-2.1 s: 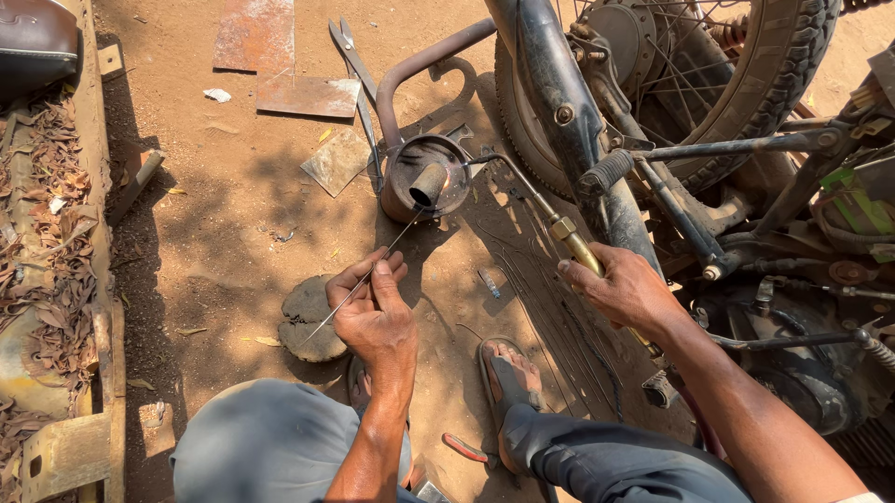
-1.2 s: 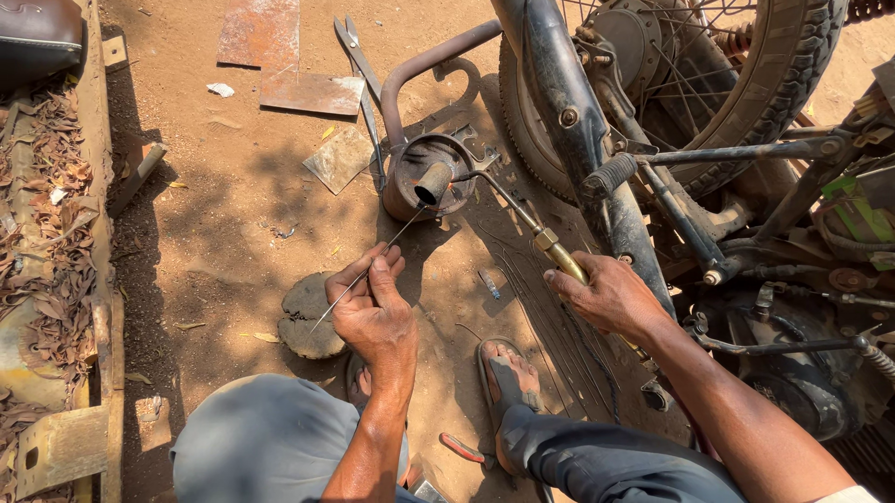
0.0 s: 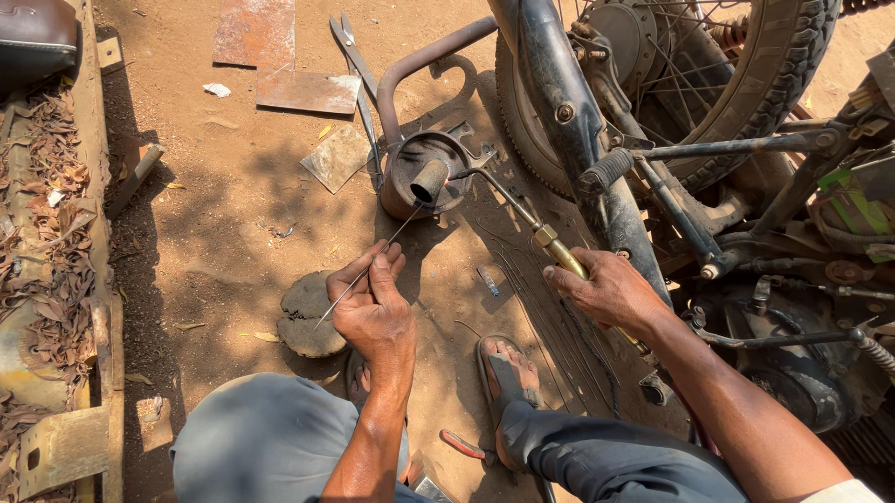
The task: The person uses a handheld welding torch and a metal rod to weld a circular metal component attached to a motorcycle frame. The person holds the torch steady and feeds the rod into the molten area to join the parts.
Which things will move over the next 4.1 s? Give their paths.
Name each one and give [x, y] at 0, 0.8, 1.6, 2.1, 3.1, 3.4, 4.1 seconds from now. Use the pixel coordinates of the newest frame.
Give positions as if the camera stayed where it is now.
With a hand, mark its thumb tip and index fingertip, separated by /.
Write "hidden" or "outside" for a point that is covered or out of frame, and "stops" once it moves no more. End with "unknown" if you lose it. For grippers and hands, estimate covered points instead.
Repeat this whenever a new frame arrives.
brass gas welding torch: [544, 236] [542, 236] [542, 238] [544, 236] [543, 235] [541, 236] [583, 215]
left hand: [381, 257]/[371, 258] [381, 257]/[373, 257] [383, 256]/[375, 256] [385, 255]/[376, 255] [386, 255]/[380, 256] [386, 255]/[380, 256] [389, 246]/[385, 243]
right hand: [548, 271]/[558, 278] [547, 272]/[560, 277] [545, 271]/[558, 283] [547, 272]/[563, 289] [545, 271]/[560, 274] [545, 271]/[558, 278] [585, 256]/[597, 264]

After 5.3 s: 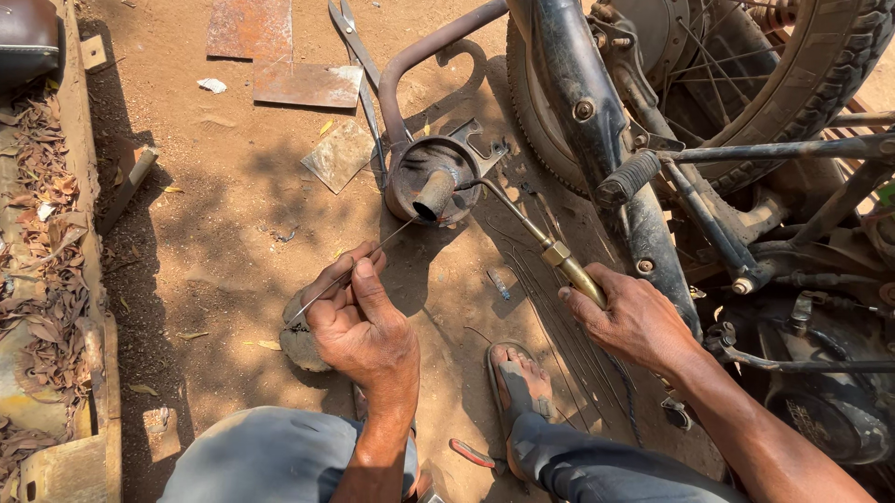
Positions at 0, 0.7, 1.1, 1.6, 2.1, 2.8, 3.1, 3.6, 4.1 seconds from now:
right hand: [566, 296]/[575, 293] [566, 298]/[577, 292] [566, 297]/[575, 292] [568, 296]/[578, 291] [567, 297]/[576, 290] [567, 299]/[581, 296] [567, 298]/[579, 296] [567, 298]/[579, 297] [565, 296]/[580, 312]

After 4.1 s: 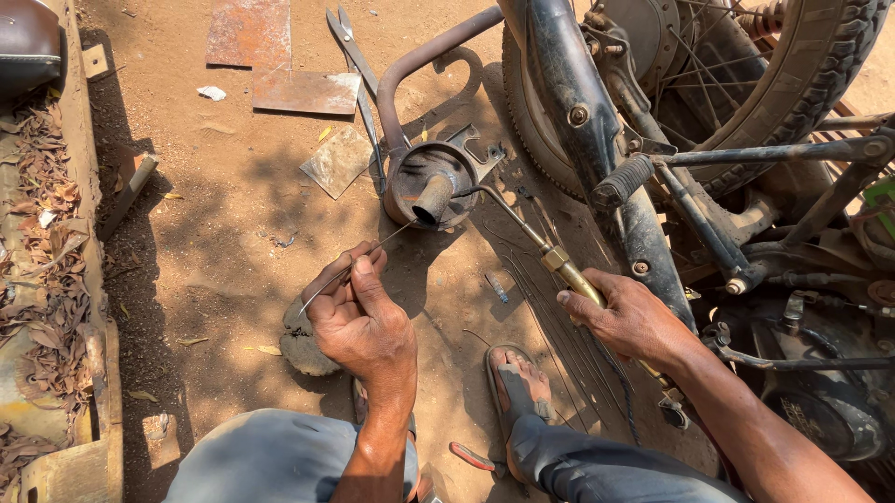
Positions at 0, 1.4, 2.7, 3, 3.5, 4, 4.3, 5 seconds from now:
right hand: [563, 296]/[578, 311] [562, 296]/[574, 295] stops

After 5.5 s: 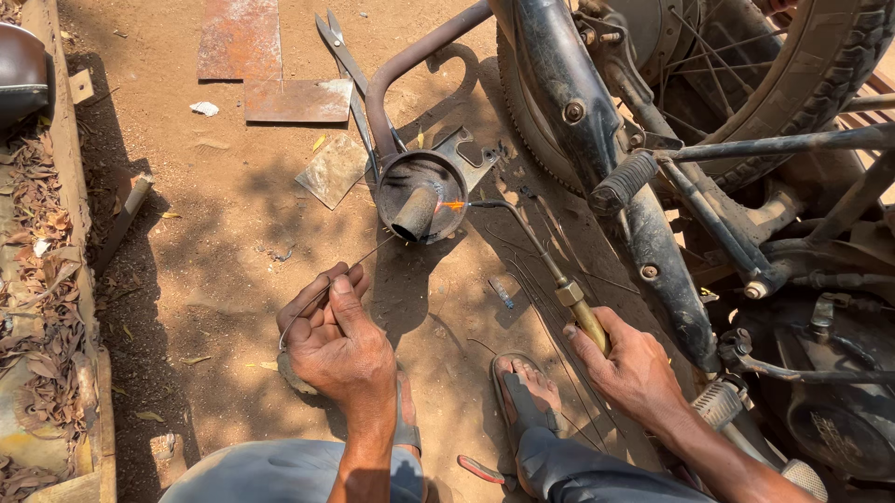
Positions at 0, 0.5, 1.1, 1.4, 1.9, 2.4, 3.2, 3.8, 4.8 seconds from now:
brass gas welding torch: [569, 293] [536, 286] stops
right hand: [568, 332]/[577, 328] [541, 322]/[551, 319] [541, 317]/[553, 321] [538, 316]/[553, 320] [543, 317]/[554, 315] [542, 318]/[552, 318] [538, 319]/[552, 320] [540, 317]/[552, 316] [543, 318]/[553, 313]

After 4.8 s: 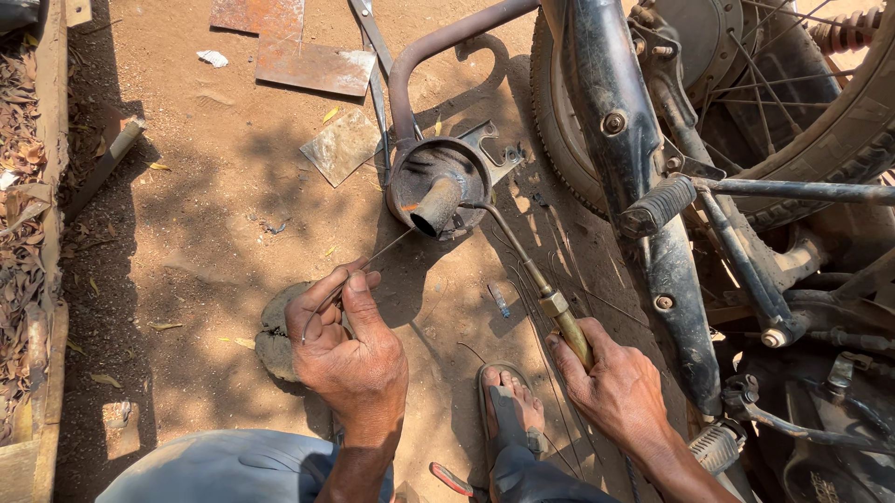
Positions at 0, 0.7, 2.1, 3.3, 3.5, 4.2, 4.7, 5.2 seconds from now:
brass gas welding torch: [554, 303] [550, 303] [544, 306] [543, 306] [543, 305] [533, 315] stops
right hand: [555, 345]/[565, 339] [553, 345]/[561, 338] [548, 346]/[557, 342] [547, 349]/[554, 344] [548, 348]/[556, 342] [529, 350]/[537, 337] stops

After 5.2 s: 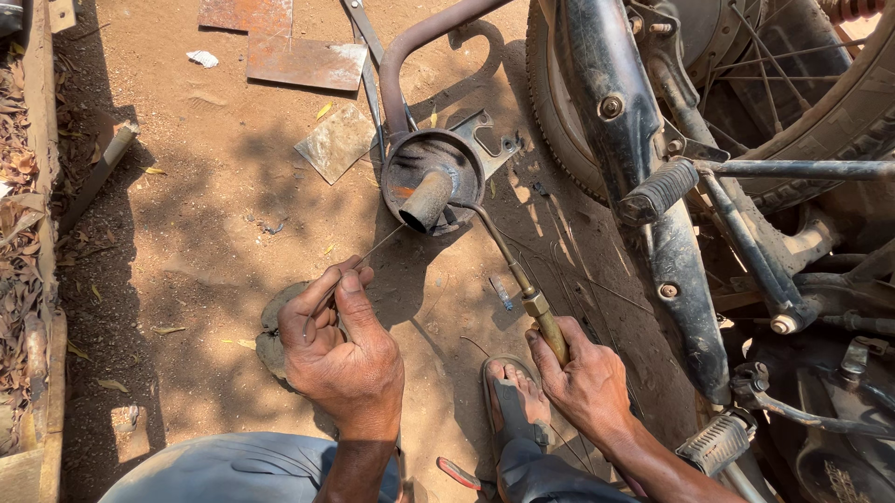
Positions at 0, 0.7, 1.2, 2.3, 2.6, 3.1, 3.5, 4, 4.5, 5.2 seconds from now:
brass gas welding torch: [536, 305] [533, 304] [531, 304] [524, 304] [524, 300] [521, 299] [517, 299] stops
right hand: [532, 340]/[541, 331] [531, 340]/[540, 334] [530, 339]/[539, 329] [526, 337]/[533, 318] [525, 332]/[535, 312] [522, 330]/[534, 312] [516, 326]/[532, 305] stops

